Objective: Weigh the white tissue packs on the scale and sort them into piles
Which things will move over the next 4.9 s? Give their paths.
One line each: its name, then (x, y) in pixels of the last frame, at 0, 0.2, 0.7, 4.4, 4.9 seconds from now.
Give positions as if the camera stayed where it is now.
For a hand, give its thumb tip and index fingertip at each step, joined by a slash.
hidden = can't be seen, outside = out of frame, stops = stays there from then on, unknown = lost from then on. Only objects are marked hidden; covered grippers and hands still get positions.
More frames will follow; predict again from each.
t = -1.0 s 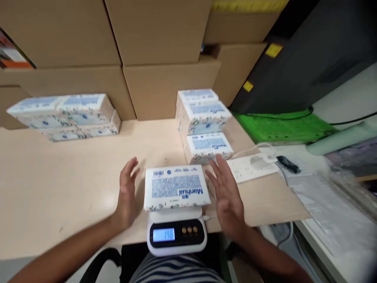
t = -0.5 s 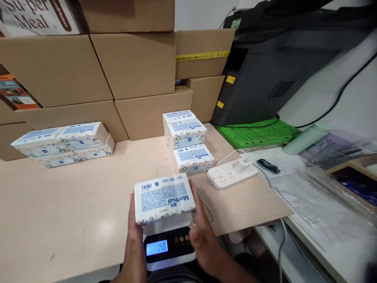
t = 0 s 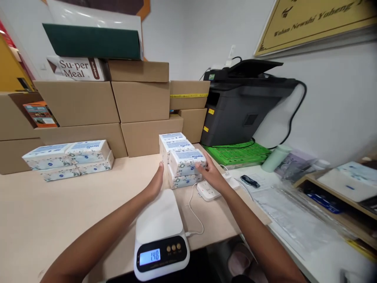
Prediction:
white Manhua tissue pack: (188, 162) (188, 162) (188, 163) (160, 174) (160, 174)
white Manhua tissue pack: (48, 156) (48, 156) (48, 156) (48, 156) (53, 164)
right hand: (195, 161)/(201, 149) (195, 166)/(202, 151) (192, 167)/(202, 152) (66, 157)/(77, 154) (75, 162)/(80, 160)

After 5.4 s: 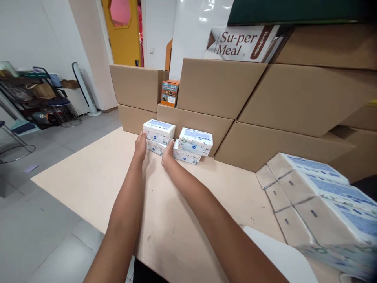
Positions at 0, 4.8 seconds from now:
white Manhua tissue pack: (158, 131) (322, 263)
right hand: (159, 138)/(163, 137) outside

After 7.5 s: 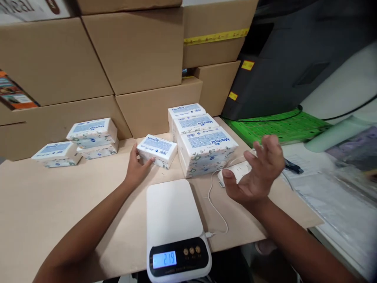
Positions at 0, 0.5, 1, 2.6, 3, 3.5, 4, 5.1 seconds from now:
white Manhua tissue pack: (157, 150) (162, 152) (242, 106) (221, 125) (221, 125) hidden hidden hidden
white Manhua tissue pack: (92, 132) (92, 132) (92, 132) (92, 132) (92, 132) (92, 132) (6, 111) (178, 203)
left hand: (154, 156)/(137, 142) (157, 158)/(144, 136) (272, 145)/outside (102, 188)/(85, 186) (73, 154)/(58, 152) (55, 140)/(57, 138) unknown
right hand: (223, 170)/(248, 154) (201, 207)/(189, 198) (368, 50)/(288, 67) (238, 100)/(246, 95) unknown

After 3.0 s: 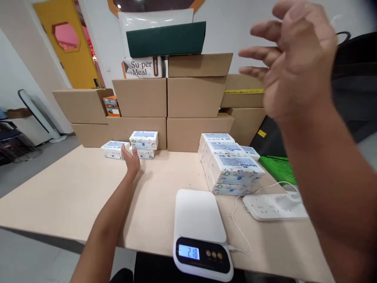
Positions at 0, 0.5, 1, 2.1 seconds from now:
white Manhua tissue pack: (144, 140) (144, 140) (147, 115) (206, 202)
left hand: (132, 146)/(122, 143) (124, 135)/(123, 134) (127, 133)/(137, 112) (159, 196)/(163, 181)
right hand: (288, 23)/(264, 7) (167, 134)/(174, 137) (181, 138)/(182, 122) (281, 218)/(250, 197)

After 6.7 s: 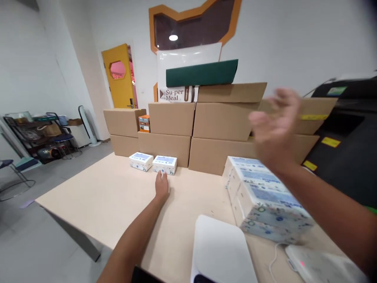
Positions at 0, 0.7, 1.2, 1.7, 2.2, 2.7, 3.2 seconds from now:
white Manhua tissue pack: (165, 164) (165, 164) (164, 161) (164, 129) (234, 241) (229, 225) (234, 224)
right hand: (245, 113)/(263, 88) (175, 160)/(181, 162) (176, 161)/(183, 163) (176, 123)/(178, 120) outside/(258, 237) (273, 249)/(252, 208) (276, 244)/(251, 211)

